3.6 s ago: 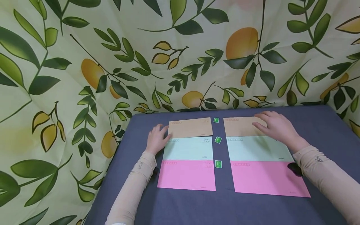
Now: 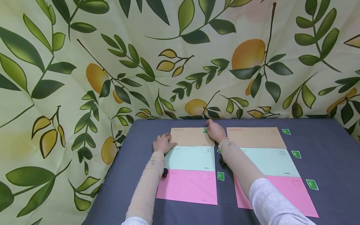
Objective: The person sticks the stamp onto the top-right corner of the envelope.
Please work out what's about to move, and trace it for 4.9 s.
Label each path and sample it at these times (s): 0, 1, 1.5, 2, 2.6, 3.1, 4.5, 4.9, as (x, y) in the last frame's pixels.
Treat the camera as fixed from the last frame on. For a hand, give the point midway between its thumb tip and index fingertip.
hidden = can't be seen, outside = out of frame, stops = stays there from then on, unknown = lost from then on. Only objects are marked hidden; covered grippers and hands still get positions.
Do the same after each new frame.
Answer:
left hand: (175, 139) (176, 139) (176, 140) (186, 133) (220, 132) (238, 140) stops
right hand: (208, 127) (208, 132) (207, 129) (215, 126) (244, 127) (270, 126) (294, 130) (296, 132)

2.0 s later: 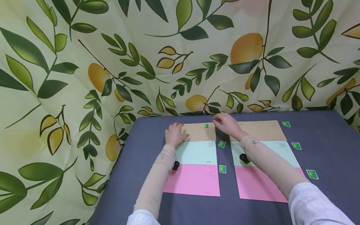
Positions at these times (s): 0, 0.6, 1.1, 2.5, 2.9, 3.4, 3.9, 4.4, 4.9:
green postage stamp: (286, 124) (286, 124) hidden (287, 124) (288, 123) (279, 120) (269, 123) stops
left hand: (188, 130) (221, 127) (238, 134) (236, 136) stops
right hand: (216, 121) (244, 122) (269, 120) (294, 123) (296, 125) (288, 119) (278, 120) (278, 121) (276, 123)

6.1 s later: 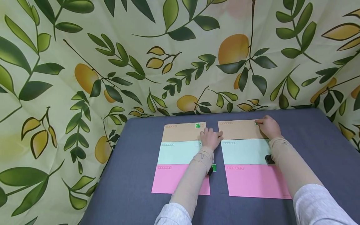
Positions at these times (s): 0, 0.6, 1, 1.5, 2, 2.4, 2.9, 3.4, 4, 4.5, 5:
green postage stamp: hidden (213, 144) (213, 144) (213, 144) (213, 144) (212, 144) (213, 143) (210, 142) (200, 143) stops
left hand: (226, 135) (223, 131) (211, 134) (188, 143) (172, 153) (165, 156) stops
right hand: (261, 123) (260, 119) (249, 117) (227, 126) (217, 138) (216, 142) (215, 142) (213, 139) (202, 140) (200, 141) (199, 141)

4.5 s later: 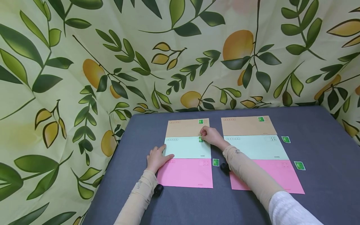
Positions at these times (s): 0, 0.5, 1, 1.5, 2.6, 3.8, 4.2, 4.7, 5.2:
left hand: (170, 151) (170, 151) (170, 151) (170, 150) (201, 141) (237, 152) stops
right hand: (203, 137) (203, 137) (203, 139) (202, 139) (223, 131) (290, 134) (297, 137) (294, 140) (293, 137)

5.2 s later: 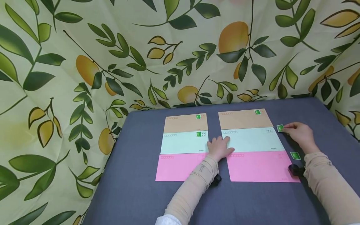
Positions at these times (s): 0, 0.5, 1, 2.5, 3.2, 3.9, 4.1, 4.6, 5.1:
green postage stamp: (281, 128) (267, 128) (264, 130) stops
left hand: (235, 144) (235, 144) (235, 144) (234, 143) (216, 145) (182, 157) (175, 162) (170, 166) (171, 165)
right hand: (289, 128) (275, 128) (272, 130) (269, 131) (246, 133) (216, 152) (215, 156) stops

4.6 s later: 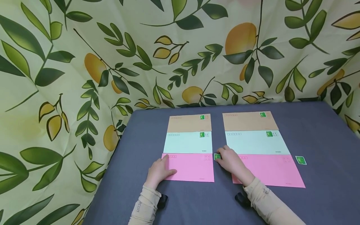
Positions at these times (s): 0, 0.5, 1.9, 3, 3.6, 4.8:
green postage stamp: (217, 156) (218, 156) (202, 156) stops
left hand: (173, 165) (173, 164) (173, 164) (173, 164) (184, 158) (245, 170)
right hand: (219, 158) (220, 158) (206, 155) (205, 158) (209, 153) (283, 147)

